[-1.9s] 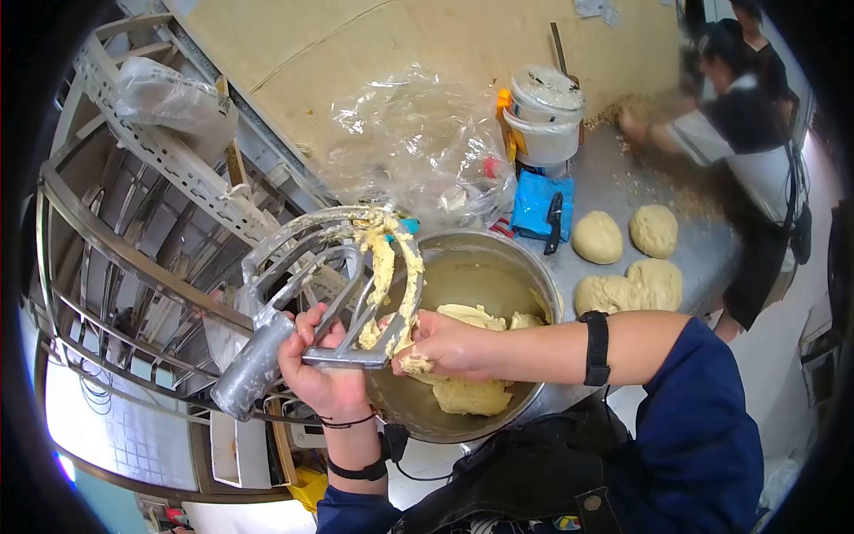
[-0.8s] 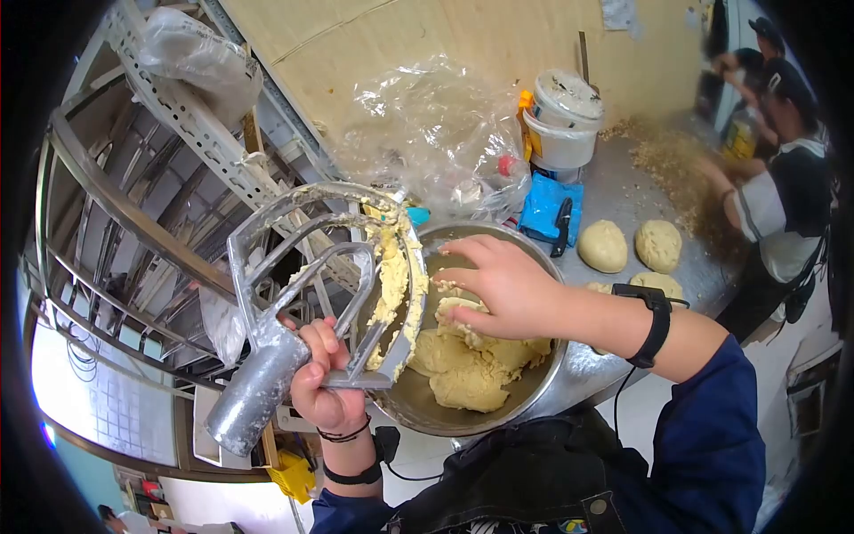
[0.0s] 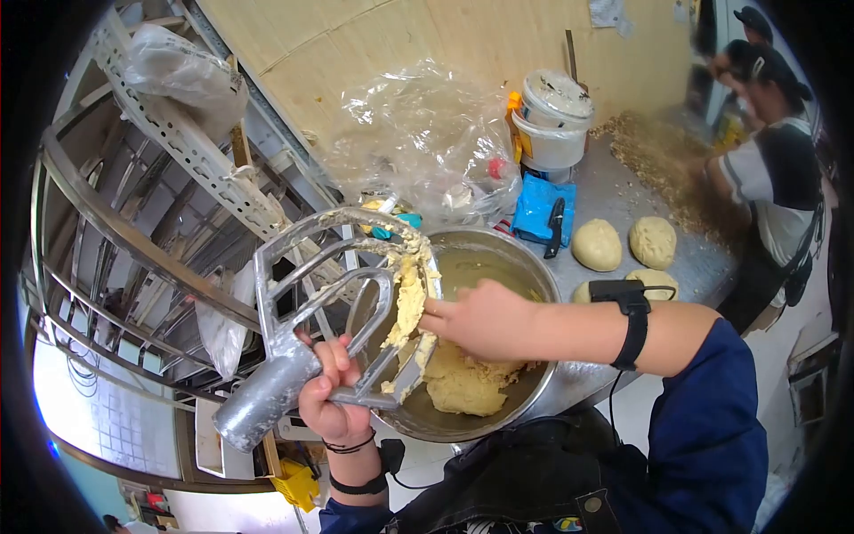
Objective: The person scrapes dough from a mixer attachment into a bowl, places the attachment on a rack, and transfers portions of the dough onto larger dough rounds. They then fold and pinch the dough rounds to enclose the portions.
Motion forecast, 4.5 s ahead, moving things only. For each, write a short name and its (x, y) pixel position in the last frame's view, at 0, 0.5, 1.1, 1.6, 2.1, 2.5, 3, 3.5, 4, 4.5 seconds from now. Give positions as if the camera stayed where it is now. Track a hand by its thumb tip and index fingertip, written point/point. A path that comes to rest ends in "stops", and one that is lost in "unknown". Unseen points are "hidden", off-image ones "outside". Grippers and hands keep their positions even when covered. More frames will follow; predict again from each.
metal mixer paddle: (334, 316) (308, 324) (276, 314) (278, 298) (293, 312) (287, 314) (301, 325) (310, 346) (318, 343) (319, 349)
left hand: (326, 382)/(310, 332) (286, 392)/(269, 351) (277, 408)/(248, 362) (242, 391)/(233, 346) (361, 416)/(340, 393) (318, 432)/(296, 405) (291, 447)/(257, 396) (285, 432)/(267, 391) (314, 419)/(287, 371) (351, 424)/(314, 377)
right hand: (471, 339)/(429, 320) (467, 364)/(401, 311) (441, 328)/(428, 327) (444, 287)/(439, 297) (403, 359)/(376, 366) (408, 341)/(372, 325) (446, 255)/(402, 246) (438, 291)/(431, 283) (454, 363)/(427, 349) (446, 385)/(389, 370)

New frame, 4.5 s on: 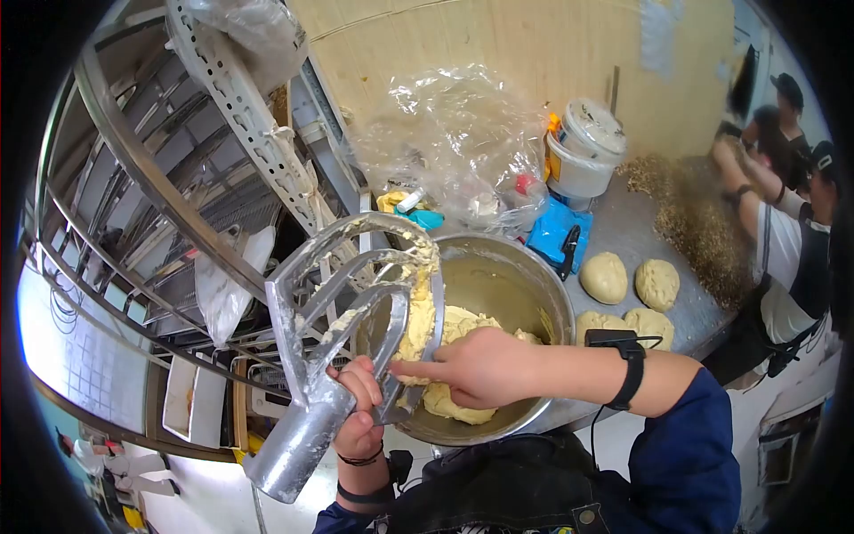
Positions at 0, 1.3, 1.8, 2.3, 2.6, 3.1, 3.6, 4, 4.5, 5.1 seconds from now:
metal mixer paddle: (347, 334) (314, 346) (352, 341) (376, 358) (374, 366) (342, 371) (324, 395) (264, 416) (255, 463) (337, 432)
left hand: (370, 417)/(335, 362) (302, 423)/(279, 370) (280, 415)/(280, 372) (306, 422)/(307, 381) (301, 435)/(303, 389) (298, 457)/(282, 410) (320, 484)/(294, 440) (276, 495)/(243, 460) (241, 485)/(243, 468) (348, 455)/(346, 443)
right hand: (462, 389)/(407, 366) (476, 309)/(456, 286) (469, 250)/(415, 279) (454, 295)/(398, 314) (456, 299)/(424, 304) (449, 329)/(438, 292) (481, 370)/(457, 347) (521, 350)/(493, 332) (490, 336)/(498, 331) (481, 350)/(477, 340)

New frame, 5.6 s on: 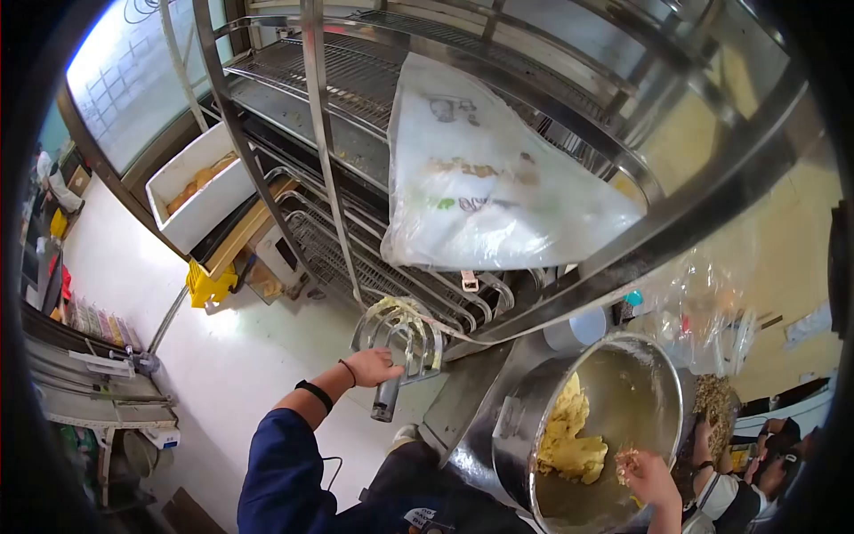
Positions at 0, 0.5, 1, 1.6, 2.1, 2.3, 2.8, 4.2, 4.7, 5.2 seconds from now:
metal mixer paddle: (396, 350) (413, 328) (423, 314) stops
large pale dough round: (630, 498) (630, 498) (630, 498) (630, 498) (630, 498) (626, 482) (620, 477) (626, 476) (613, 494) (607, 482)
left hand: (384, 375)/(393, 371) (404, 331)/(406, 323) (395, 322)/(403, 301) (412, 391)/(418, 373) (469, 459)/(470, 449) (566, 523)/(562, 511) outside (611, 478)/(606, 469) (585, 501)/(599, 480) (592, 488)/(602, 463)
right hand: (623, 469)/(621, 461) (618, 466)/(617, 453) (646, 437)/(646, 407) (700, 479)/(700, 464) (651, 485)/(654, 482) (615, 485)/(626, 478) (610, 475)/(627, 462) (614, 486)/(627, 474) (617, 500)/(629, 486) (605, 470)/(613, 456)

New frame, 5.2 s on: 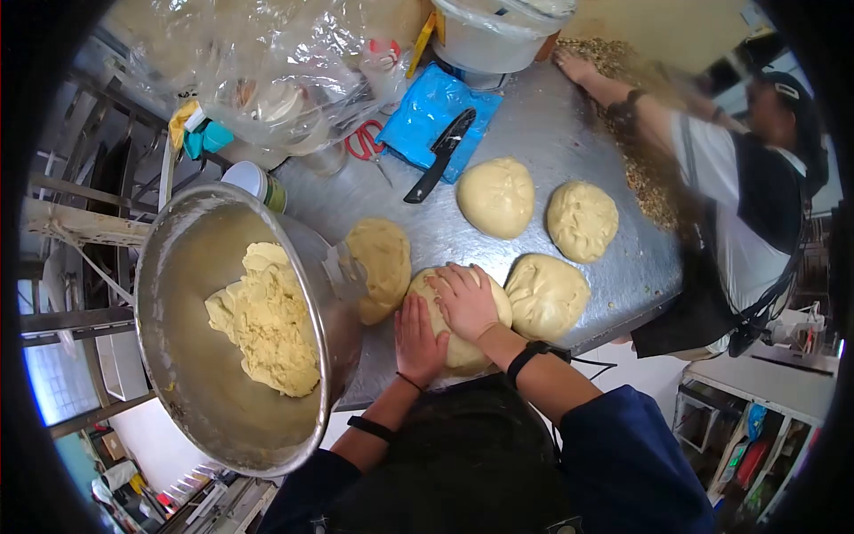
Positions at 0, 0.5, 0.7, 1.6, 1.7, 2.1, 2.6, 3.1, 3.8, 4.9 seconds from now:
large pale dough round: (458, 318) (452, 326) (455, 325) (449, 317) (449, 315) (425, 336) (468, 341) stops
lump of yellow dough: hidden hidden hidden hidden hidden hidden (329, 332) (329, 332) (329, 339) (185, 366)
left hand: (446, 334)/(421, 299) (443, 328)/(424, 292) (439, 349)/(418, 314) (444, 352)/(420, 315) (445, 349)/(419, 312) (409, 389)/(406, 360) (262, 418)/(260, 413) (167, 437)/(147, 402) (201, 435)/(196, 431) (213, 452)/(201, 437)
right hand: (441, 301)/(432, 278) (438, 276)/(431, 257) (413, 294)/(415, 261) (440, 311)/(441, 278) (439, 308)/(439, 275) (440, 317)/(446, 280) (479, 285)/(473, 258) (262, 361)/(252, 307) (314, 363)/(333, 317) (172, 404)/(190, 353)

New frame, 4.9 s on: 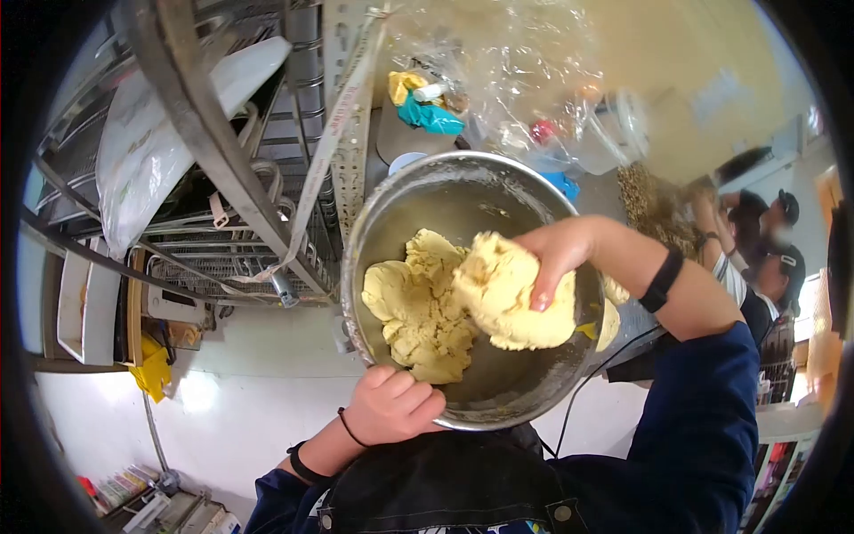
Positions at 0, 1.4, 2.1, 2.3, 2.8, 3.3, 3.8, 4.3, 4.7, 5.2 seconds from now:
large pale dough round: (588, 329) (588, 329) (588, 329) (588, 329) (588, 329) (565, 329) (551, 329) (546, 327) stops
lump of yellow dough: (514, 292) (560, 322) (570, 320) (557, 318) (566, 318) (553, 322) stops
left hand: (446, 420)/(429, 403) (415, 471)/(379, 463) (581, 318)/(583, 301) (565, 313)/(566, 304) (572, 319)/(574, 294) (556, 356)/(564, 331) (527, 371)/(514, 356) (534, 357)/(525, 352) (525, 382)/(517, 370) (541, 401)/(544, 379)
right hand: (539, 318)/(483, 290) (570, 336)/(567, 304) (572, 336)/(585, 315) (563, 326)/(571, 307) (576, 325)/(579, 301) (574, 318)/(570, 298) (588, 330)/(585, 308) (582, 327)/(580, 322) (577, 362)/(579, 349) (604, 335)/(618, 316)

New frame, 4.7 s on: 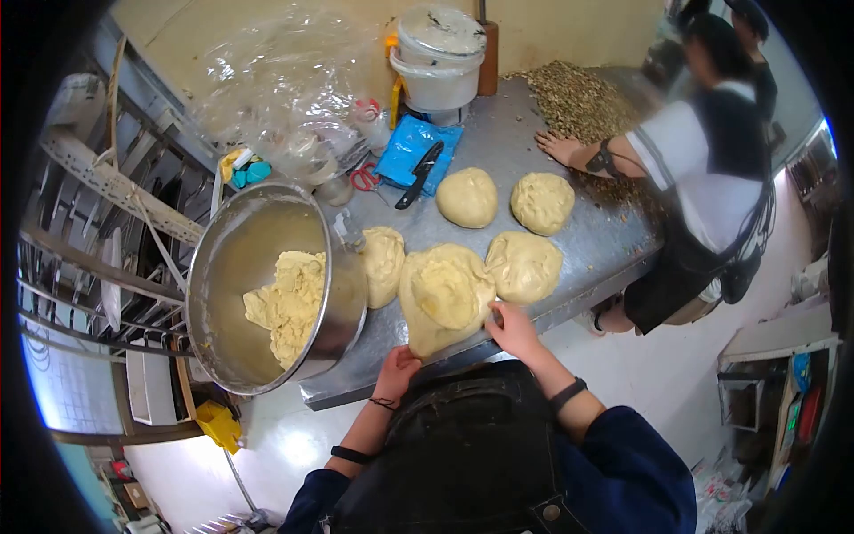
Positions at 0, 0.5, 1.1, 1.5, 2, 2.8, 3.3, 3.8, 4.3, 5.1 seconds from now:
left hand: (417, 362)/(413, 351) (396, 381)/(393, 356) (385, 386)/(383, 367) (383, 375)/(384, 362) (499, 317)/(496, 295) (561, 265)/(553, 237) (558, 251)/(542, 220) (497, 243)/(473, 218) (486, 230)/(465, 211) (382, 352)/(367, 337)
right hand: (490, 325)/(492, 308) (505, 281)/(515, 251) (495, 247)/(496, 228) (492, 241)/(491, 220) (510, 215)/(506, 194) (509, 194)/(505, 166) (494, 167)/(497, 151) (435, 190)/(440, 159) (433, 169)/(433, 157) (453, 178)/(445, 178)

